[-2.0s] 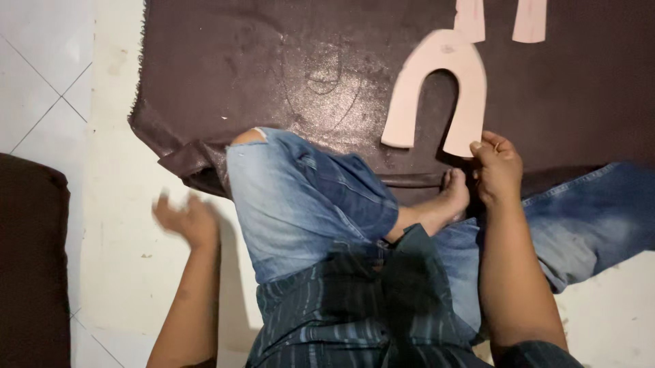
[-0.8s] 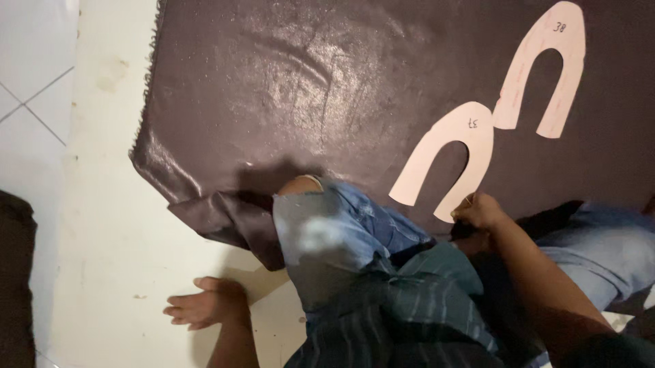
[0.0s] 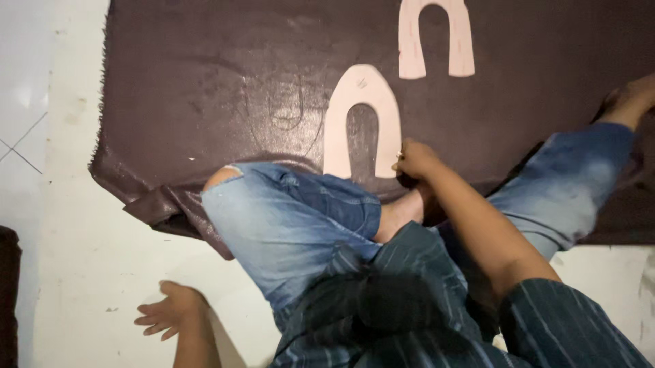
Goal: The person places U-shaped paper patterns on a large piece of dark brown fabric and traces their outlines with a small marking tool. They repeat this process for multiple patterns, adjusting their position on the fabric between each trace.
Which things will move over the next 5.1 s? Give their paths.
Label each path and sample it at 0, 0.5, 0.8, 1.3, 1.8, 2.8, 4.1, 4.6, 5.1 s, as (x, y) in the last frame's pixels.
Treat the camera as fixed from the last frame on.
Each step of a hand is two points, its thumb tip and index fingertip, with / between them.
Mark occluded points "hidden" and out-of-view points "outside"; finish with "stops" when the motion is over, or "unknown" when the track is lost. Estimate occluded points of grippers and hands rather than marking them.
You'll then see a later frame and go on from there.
U-shaped paper pattern marked 37: (361, 90) (365, 88) (368, 82) (361, 88) (375, 85) (373, 51) (370, 49) stops
U-shaped paper pattern marked 38: (434, 2) outside outside (552, 29) stops
small thin marking tool: (399, 155) (449, 100) (482, 62) (453, 121) hidden hidden hidden hidden hidden
left hand: (162, 283)/(138, 311) (310, 162)/(299, 148) (341, 160)/(320, 139) (331, 147)/(313, 142) (343, 133)/(337, 141) (334, 108)/(329, 110) (334, 115)/(336, 81) stops
right hand: (392, 169)/(400, 157) (450, 72)/(476, 62) (457, 66)/(483, 58) (456, 114)/(455, 119) (409, 135)/(412, 137) (409, 111)/(412, 111) (404, 153)/(416, 121) (403, 153)/(416, 121) (402, 148)/(415, 117)

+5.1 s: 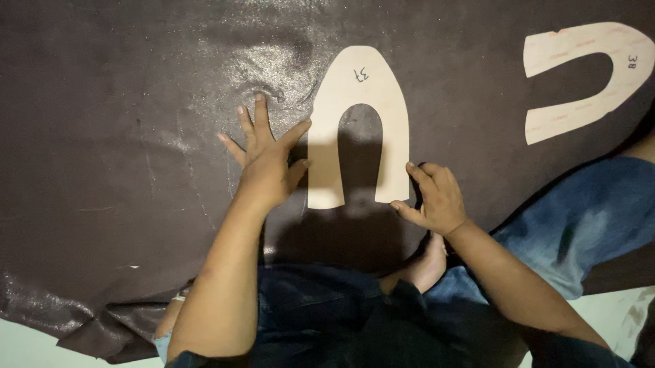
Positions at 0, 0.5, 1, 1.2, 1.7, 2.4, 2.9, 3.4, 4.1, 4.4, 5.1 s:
left hand: (307, 169)/(311, 126) (309, 166)/(313, 126) (300, 164)/(307, 123) (306, 162)/(309, 122) (306, 161)/(310, 122) (305, 166)/(310, 127) (305, 164)/(308, 129) (308, 168)/(311, 130) (308, 169)/(311, 129) (307, 167)/(311, 132) (323, 182)/(326, 159)
right hand: (394, 204)/(411, 165) (396, 202)/(412, 164) (396, 199)/(413, 161) (395, 196)/(412, 159) (393, 196)/(412, 160) (392, 200)/(409, 164) (393, 201)/(411, 165) (394, 200)/(413, 164) (395, 201)/(412, 164) (395, 200)/(413, 164) (400, 184)/(410, 151)

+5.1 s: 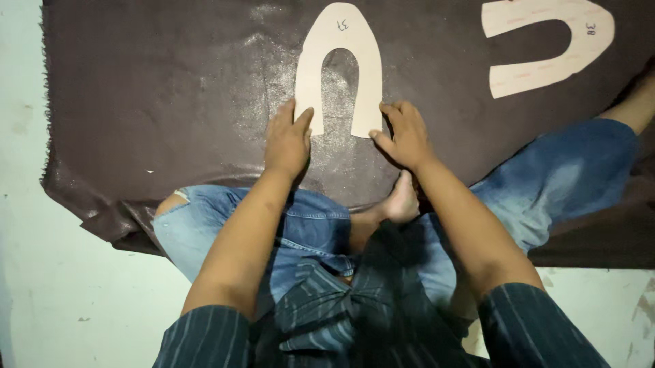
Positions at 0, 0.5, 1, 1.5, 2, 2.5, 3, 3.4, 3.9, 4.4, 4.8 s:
small thin marking tool: hidden hidden hidden hidden hidden (368, 99) (336, 104) hidden hidden hidden hidden
left hand: (308, 130)/(311, 110) (271, 113)/(271, 101) (294, 130)/(294, 109) (294, 131)/(294, 111) (305, 135)/(310, 115) (366, 154)/(333, 120) (370, 162)/(338, 120) (320, 117)/(308, 91) stops
right hand: (373, 133)/(382, 104) (384, 124)/(383, 98) (383, 129)/(381, 101) (382, 132)/(381, 103) (385, 130)/(382, 104) (371, 86)/(366, 86) (333, 81)/(337, 83) (366, 36)/(374, 8) (364, 38)/(366, 12) stops

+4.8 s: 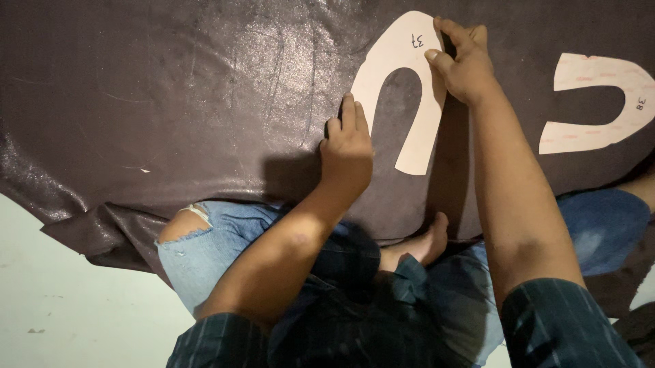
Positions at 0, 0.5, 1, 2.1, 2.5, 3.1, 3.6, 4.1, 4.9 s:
small thin marking tool: hidden hidden hidden (345, 138) (338, 145) (338, 150) (336, 154) (351, 116) (369, 62)
left hand: (356, 135)/(352, 103) (365, 132)/(364, 106) (363, 136)/(367, 115) (383, 197)/(385, 175) (387, 192)/(388, 176) (384, 190)/(387, 166) (386, 188)/(386, 169) (381, 179)/(375, 169) (381, 152)/(372, 123)
right hand: (428, 54)/(438, 21) (429, 71)/(462, 29) (457, 84)/(450, 74) (352, 134)/(352, 134) (344, 144)/(342, 140) (348, 151)/(344, 147) (343, 158)/(339, 152) (355, 118)/(352, 117) (372, 62)/(375, 64)

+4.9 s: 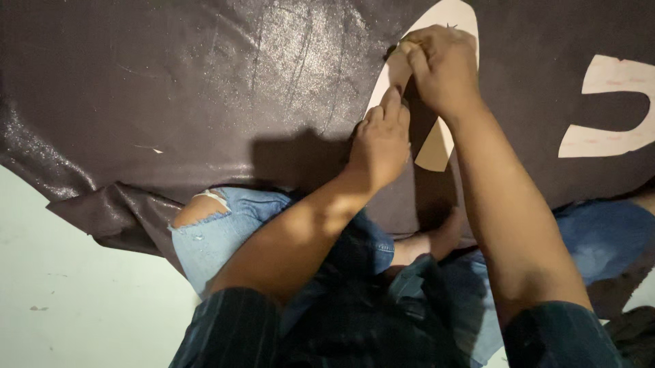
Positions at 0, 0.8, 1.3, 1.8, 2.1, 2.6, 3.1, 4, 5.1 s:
U-shaped paper pattern marked 37: (443, 22) (446, 18) (441, 41) (444, 41) (444, 41) (444, 42) (444, 43) (447, 44) (443, 52)
small thin marking tool: (402, 46) (411, 39) (449, 2) (450, 2) outside (474, 3) (491, 23) (468, 132) (455, 174)
left hand: (404, 143)/(397, 112) (408, 134)/(402, 83) (393, 127)/(401, 84) (392, 128)/(399, 87) (390, 125)/(400, 87) (388, 126)/(398, 87) (388, 130)/(399, 88) (395, 135)/(399, 87) (388, 133)/(397, 88)
right hand: (406, 46)/(409, 48) (414, 39)/(416, 38) outside (462, 1)/(456, 3) outside outside (505, 18)/(496, 19) (477, 134)/(478, 132) (464, 176)/(463, 173)

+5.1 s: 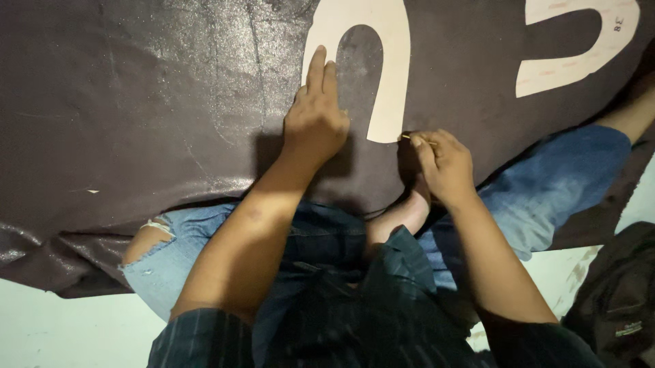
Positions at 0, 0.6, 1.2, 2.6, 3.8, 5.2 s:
small thin marking tool: (409, 137) (409, 143) (390, 144) (387, 145) (378, 132) (387, 84)
right hand: (418, 138)/(417, 134) (420, 146)/(417, 141) (400, 148)/(396, 143) (398, 148)/(394, 143) (386, 134)/(382, 130) (395, 83)/(396, 82)

